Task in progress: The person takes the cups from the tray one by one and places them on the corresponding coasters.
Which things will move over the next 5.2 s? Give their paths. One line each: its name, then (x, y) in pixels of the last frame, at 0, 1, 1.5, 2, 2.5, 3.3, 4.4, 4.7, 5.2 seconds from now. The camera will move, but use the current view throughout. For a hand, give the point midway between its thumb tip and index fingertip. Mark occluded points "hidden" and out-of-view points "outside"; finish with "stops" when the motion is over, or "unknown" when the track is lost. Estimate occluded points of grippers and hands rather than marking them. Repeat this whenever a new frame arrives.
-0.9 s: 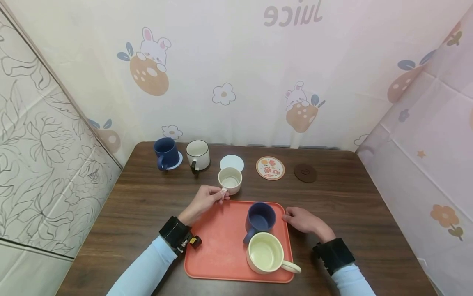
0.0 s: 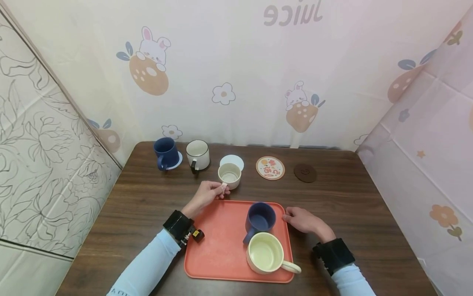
small cream cup: (230, 176) (230, 168) (231, 166) (232, 162) stops
left hand: (234, 189) (236, 181) (237, 177) (238, 174) (239, 171) (239, 170) (247, 233) (216, 213) (201, 220)
right hand: (292, 221) (292, 222) (291, 220) (291, 220) (292, 221) (292, 221) (300, 269) stops

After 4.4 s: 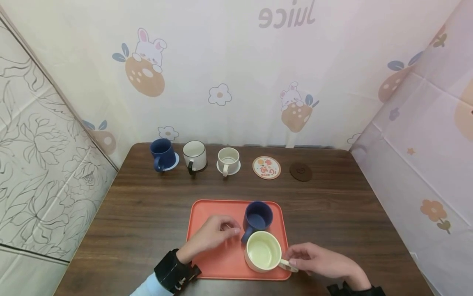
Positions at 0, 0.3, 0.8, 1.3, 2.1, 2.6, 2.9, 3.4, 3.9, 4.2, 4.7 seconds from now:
large pale yellow cup: (263, 252) (263, 251) (263, 251) (263, 251) (264, 254) (267, 252) (270, 247) (277, 238) (285, 223) (288, 213) (290, 199)
left hand: (245, 231) (214, 212) (199, 220) stops
right hand: (297, 265) (297, 269) (294, 268) (295, 271) (297, 276) (300, 275) (304, 271) (313, 266) (317, 252) (318, 241) (316, 226)

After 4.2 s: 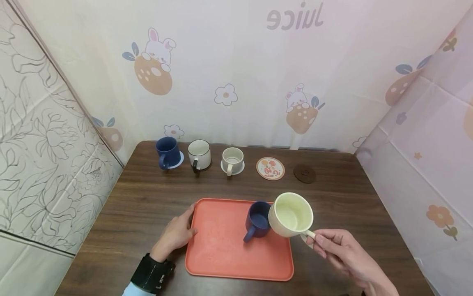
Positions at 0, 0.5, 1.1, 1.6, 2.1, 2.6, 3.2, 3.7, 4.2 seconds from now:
large pale yellow cup: (291, 215) (293, 200) (291, 191) (285, 188) (281, 183) (280, 178) (279, 175) (278, 171) (277, 167)
right hand: (321, 243) (320, 228) (313, 216) (305, 211) (298, 204) (295, 198) (293, 193) (290, 188) (289, 182)

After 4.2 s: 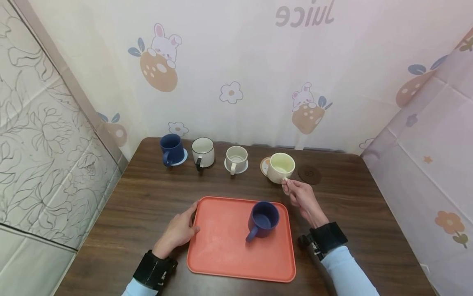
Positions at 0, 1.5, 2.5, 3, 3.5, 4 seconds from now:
right hand: (292, 183) (286, 174) (306, 203) (270, 248) (260, 245) (266, 246)

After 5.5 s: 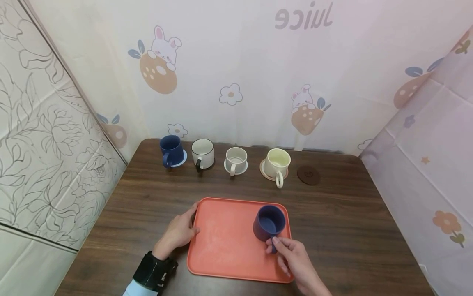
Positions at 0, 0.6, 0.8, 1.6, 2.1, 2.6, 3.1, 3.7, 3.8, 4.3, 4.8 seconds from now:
dark blue mug: (270, 223) (271, 218) (273, 215) (284, 207) (294, 201) (303, 196) (308, 193) (311, 187) (311, 187) (313, 181) (315, 175)
right hand: (276, 243) (280, 238) (283, 234) (296, 225) (305, 219) (314, 212) (318, 206) (321, 198) (321, 197) (322, 192) (324, 184)

